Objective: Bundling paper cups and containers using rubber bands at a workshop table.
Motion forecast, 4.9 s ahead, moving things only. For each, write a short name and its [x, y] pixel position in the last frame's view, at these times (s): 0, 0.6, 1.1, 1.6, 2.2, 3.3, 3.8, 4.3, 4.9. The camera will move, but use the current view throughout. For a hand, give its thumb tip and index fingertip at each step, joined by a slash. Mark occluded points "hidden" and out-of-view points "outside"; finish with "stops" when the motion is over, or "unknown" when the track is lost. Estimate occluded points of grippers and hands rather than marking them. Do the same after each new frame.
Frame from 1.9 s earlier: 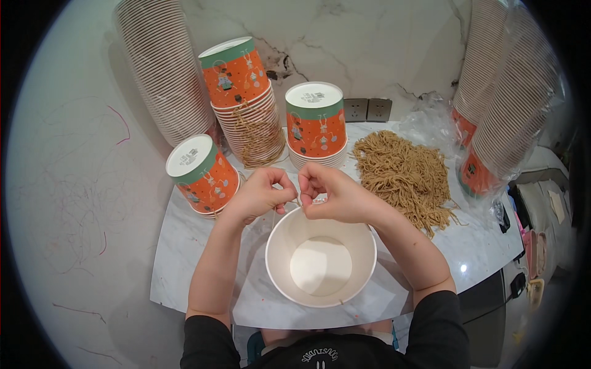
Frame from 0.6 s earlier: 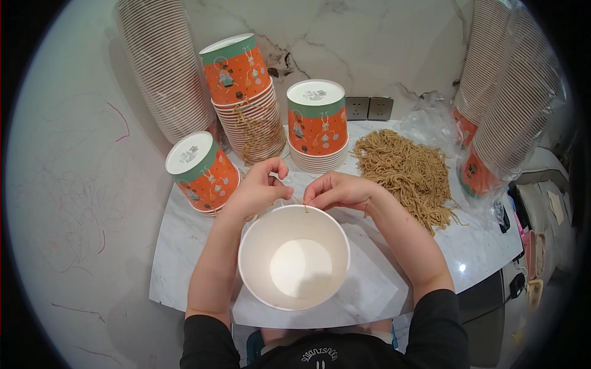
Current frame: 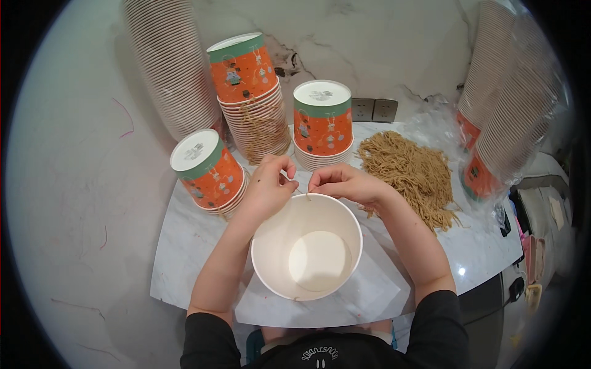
orange paper bucket with twine handle: [307, 246] [302, 241] [326, 129] [287, 119] [195, 127] [225, 72] [217, 103] [179, 128] [129, 140]
left hand: [294, 184]/[287, 178] [295, 185]/[292, 180] [235, 134]/[260, 117] [203, 122]/[230, 110] [157, 159]/[158, 156] [216, 160]/[216, 147] [141, 182]/[147, 184] [158, 143]/[135, 134] [84, 182]/[97, 149]
right hand: [314, 193]/[310, 196] [357, 231]/[339, 220] [371, 134]/[350, 127] [303, 201]/[338, 95] [200, 135]/[214, 85] [269, 76]/[261, 65] [228, 112]/[248, 62] [167, 136]/[199, 81] [199, 111]/[190, 123]

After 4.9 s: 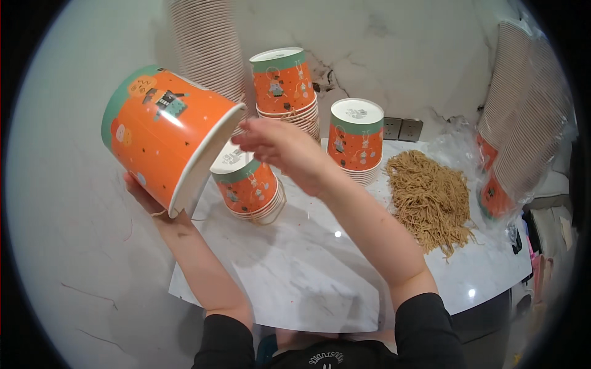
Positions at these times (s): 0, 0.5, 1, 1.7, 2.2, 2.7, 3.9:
orange paper bucket with twine handle: [171, 137] [172, 132] [181, 125] [216, 123] [236, 152] [243, 168] [255, 166]
left hand: [121, 171]/[134, 141] [123, 164]/[136, 135] [135, 148]/[149, 122] [201, 139]/[177, 121] [244, 157]/[211, 132] [239, 176]/[197, 144] [260, 152]/[220, 146]
right hand: [253, 117]/[239, 128] [286, 129]/[271, 138] [299, 135]/[283, 132] [303, 131]/[290, 131] [287, 142]/[279, 142] [286, 161]/[282, 165] [282, 170]/[281, 166]

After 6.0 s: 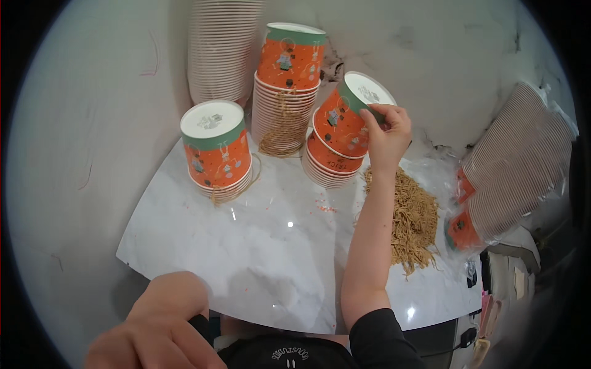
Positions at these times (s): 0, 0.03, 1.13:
orange paper bucket with green band: [352, 114] [358, 114] [313, 220]
right hand: [369, 115]/[376, 109] [371, 114]/[378, 108] [373, 215]/[374, 208]

